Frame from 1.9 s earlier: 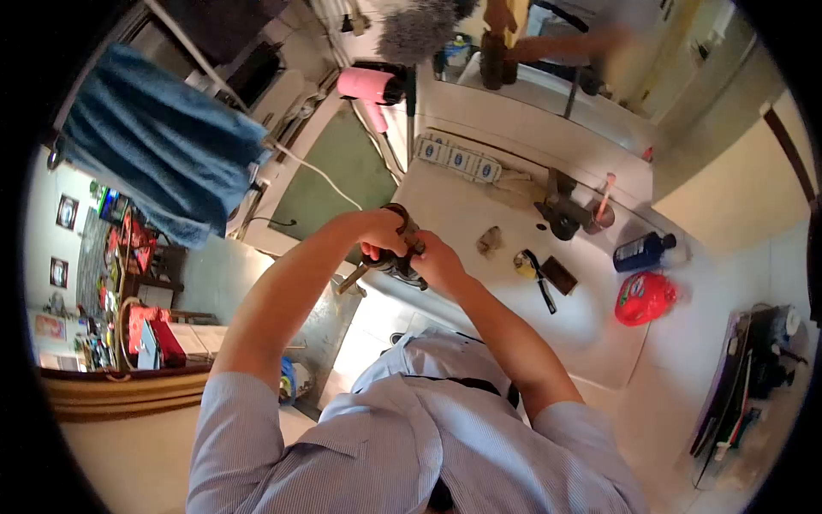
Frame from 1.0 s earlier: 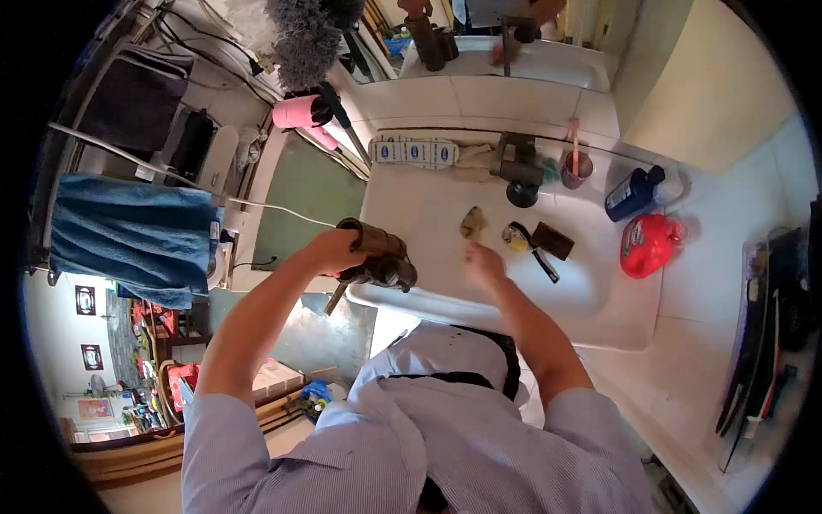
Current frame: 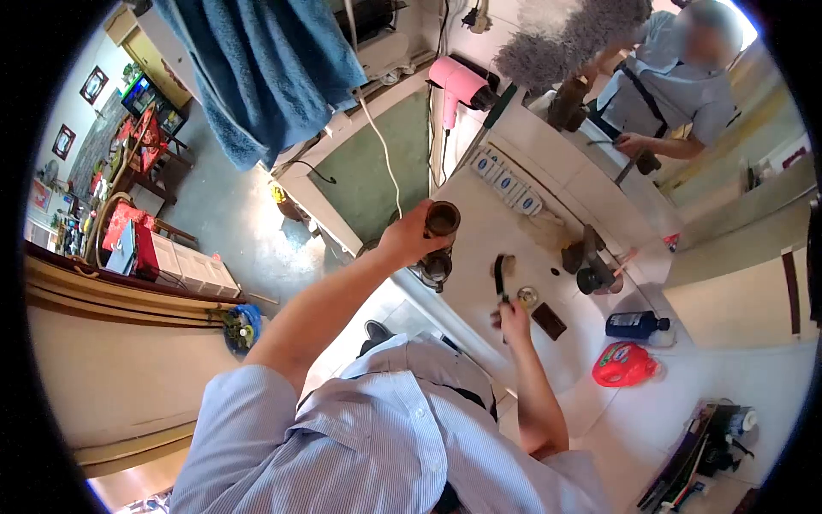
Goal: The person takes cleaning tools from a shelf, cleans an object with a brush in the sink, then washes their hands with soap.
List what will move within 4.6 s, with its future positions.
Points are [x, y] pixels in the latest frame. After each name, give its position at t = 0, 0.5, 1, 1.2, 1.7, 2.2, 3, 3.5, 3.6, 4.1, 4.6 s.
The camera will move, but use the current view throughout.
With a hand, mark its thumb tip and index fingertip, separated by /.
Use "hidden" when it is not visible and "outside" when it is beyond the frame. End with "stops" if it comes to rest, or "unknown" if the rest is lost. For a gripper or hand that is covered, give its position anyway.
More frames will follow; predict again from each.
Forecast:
black-handled scrub brush: [501, 281] [462, 188] [462, 189] [454, 193] [457, 193] [453, 189] [442, 210] [533, 283] [529, 319] [558, 327] [558, 327]
small beige rag: [510, 265] [510, 265] [510, 265] [510, 265] [510, 265] [510, 265] [510, 265] [510, 265] [510, 265] [510, 265] [477, 296]
left hand: [446, 243]/[429, 202] [442, 242]/[426, 204] [446, 240]/[434, 207] [446, 242]/[434, 208] [444, 243]/[434, 213] [445, 239]/[433, 204] [447, 242]/[434, 203] [447, 241]/[431, 199] [446, 241]/[430, 198] [442, 247]/[436, 201] [456, 297]/[452, 292]
right hand: [502, 303]/[497, 304] [447, 205]/[457, 205] [448, 194]/[465, 208] [444, 197]/[463, 210] [444, 199]/[463, 208] [438, 202]/[456, 211] [438, 218]/[455, 224] [529, 297]/[534, 283] [529, 328]/[532, 307] [520, 303]/[525, 290] [477, 293]/[478, 288]

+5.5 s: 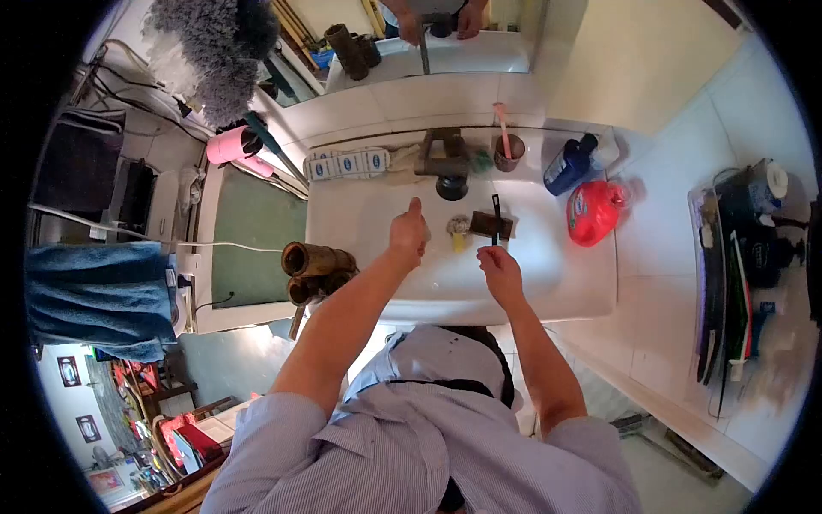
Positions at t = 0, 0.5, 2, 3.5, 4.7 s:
left hand: [420, 199]/[423, 220] [426, 214]/[438, 212] [418, 215]/[418, 222] [416, 255]/[418, 237] [410, 248]/[405, 230]
right hand: [483, 256]/[481, 252] [474, 192]/[472, 168] [429, 237]/[442, 231] [438, 230]/[448, 223] [430, 239]/[423, 231]

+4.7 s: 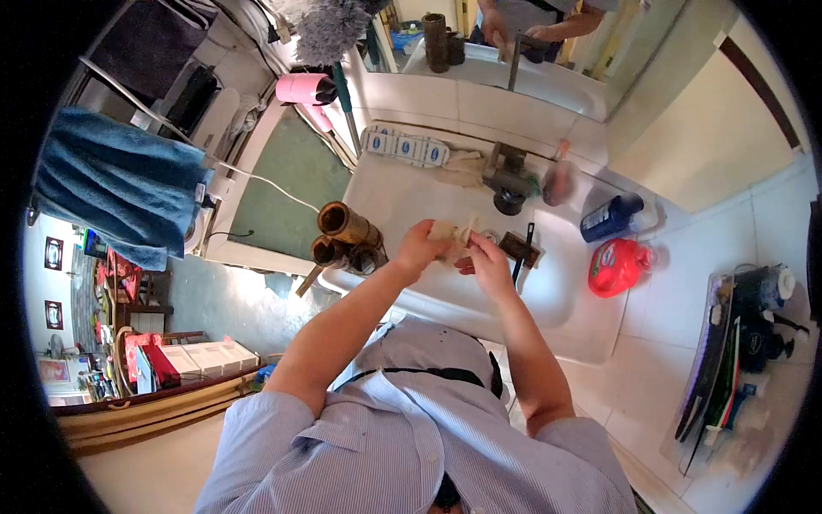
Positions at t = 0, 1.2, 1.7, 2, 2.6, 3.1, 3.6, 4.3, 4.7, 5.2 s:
small beige rag: [451, 240] [456, 255] [481, 236] [478, 230] [489, 228] [497, 227] [494, 223] [495, 230] [501, 235] [495, 221]
left hand: [451, 245]/[449, 227] [454, 241]/[448, 231] [479, 243]/[476, 237] [455, 241]/[453, 233] [450, 262]/[448, 259] [450, 260]/[449, 258] [447, 261]/[446, 260] [443, 264]/[443, 263] stops
right hand: [471, 243]/[466, 233] [510, 206]/[504, 195] [489, 222]/[465, 223] [495, 219]/[484, 215] [494, 212]/[489, 213] [491, 217]/[494, 210] [506, 206]/[499, 207] [501, 215]/[494, 212] [510, 209]/[503, 215] [501, 215]/[491, 213]

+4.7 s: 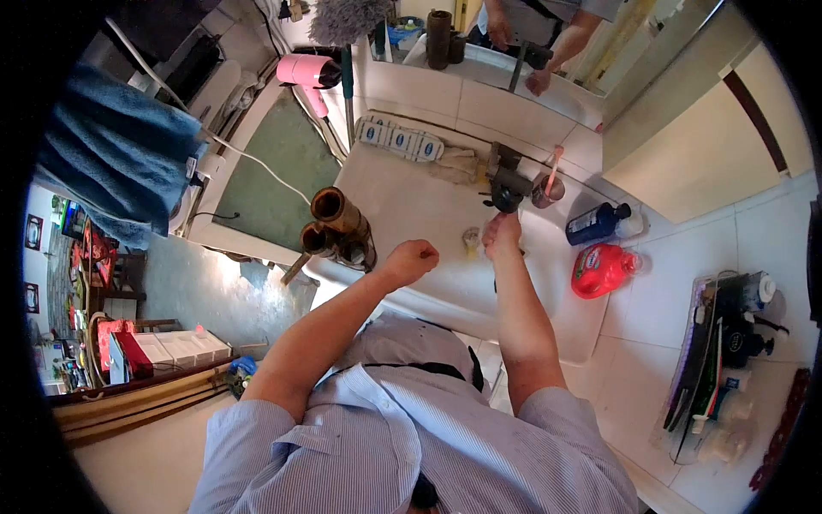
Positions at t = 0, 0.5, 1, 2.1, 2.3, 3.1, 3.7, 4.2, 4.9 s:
small beige rag: [492, 233] [487, 218] [487, 227] [486, 220] hidden hidden hidden [482, 219] [498, 219]
left hand: [436, 261]/[434, 258] [434, 261]/[433, 260] [435, 260]/[432, 260] [429, 260]/[425, 259] [429, 262]/[425, 261] [423, 261]/[422, 259] [435, 209]/[432, 213] [489, 208]/[492, 212] [509, 208]/[510, 209]
right hand: [502, 208]/[495, 214] [493, 213]/[483, 210] [498, 207]/[489, 212] [496, 209]/[489, 207] [506, 211]/[501, 217] [495, 199]/[484, 197] [484, 202]/[467, 208] [520, 254]/[512, 254] [518, 276]/[510, 276]

